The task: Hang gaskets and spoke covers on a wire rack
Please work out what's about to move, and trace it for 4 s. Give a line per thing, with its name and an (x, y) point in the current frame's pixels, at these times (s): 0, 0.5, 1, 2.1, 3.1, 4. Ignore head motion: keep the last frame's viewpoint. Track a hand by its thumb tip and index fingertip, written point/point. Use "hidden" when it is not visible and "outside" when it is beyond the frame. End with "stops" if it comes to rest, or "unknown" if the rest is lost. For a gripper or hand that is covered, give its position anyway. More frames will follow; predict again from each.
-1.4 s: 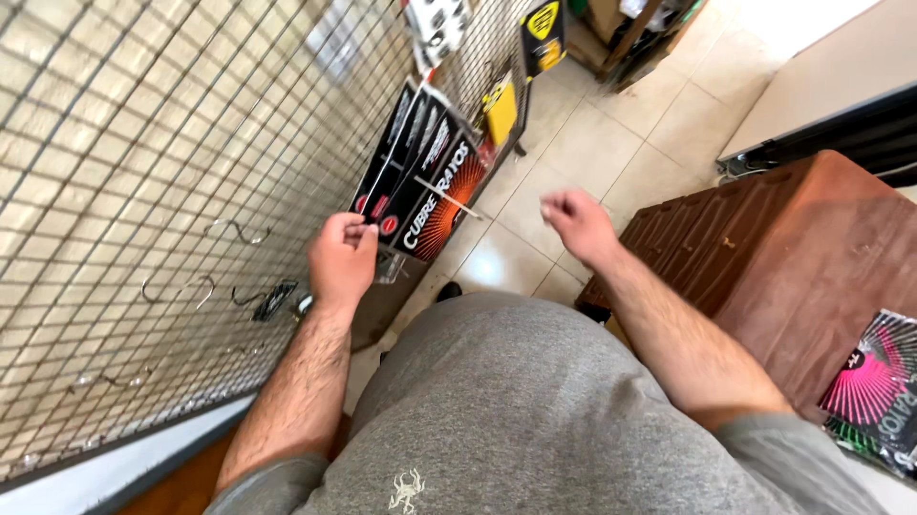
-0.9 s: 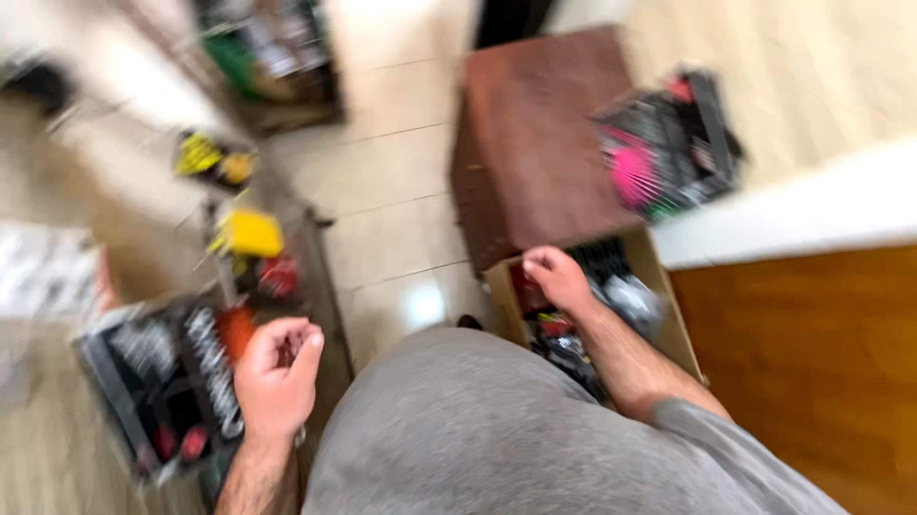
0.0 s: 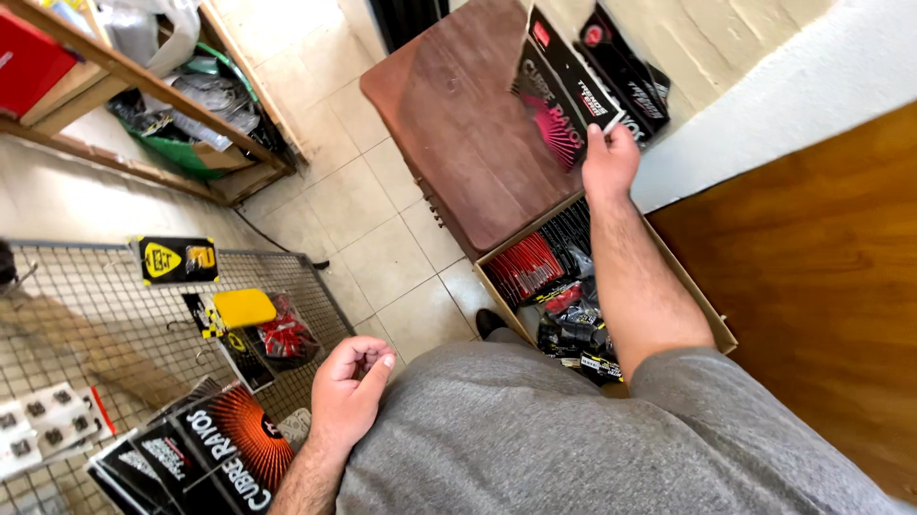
pink and black spoke cover package: (565, 94) (459, 227) (345, 375) (283, 421) (207, 493) (223, 456)
left hand: (390, 357)/(387, 349) (333, 367)/(296, 343) (284, 470)/(284, 467) (266, 505)/(281, 499) outside (397, 373)/(394, 357)
right hand: (596, 127)/(592, 131) (482, 239)/(473, 234) (319, 354)/(316, 358) (232, 388)/(240, 390) (226, 412)/(207, 398) (603, 190)/(626, 170)

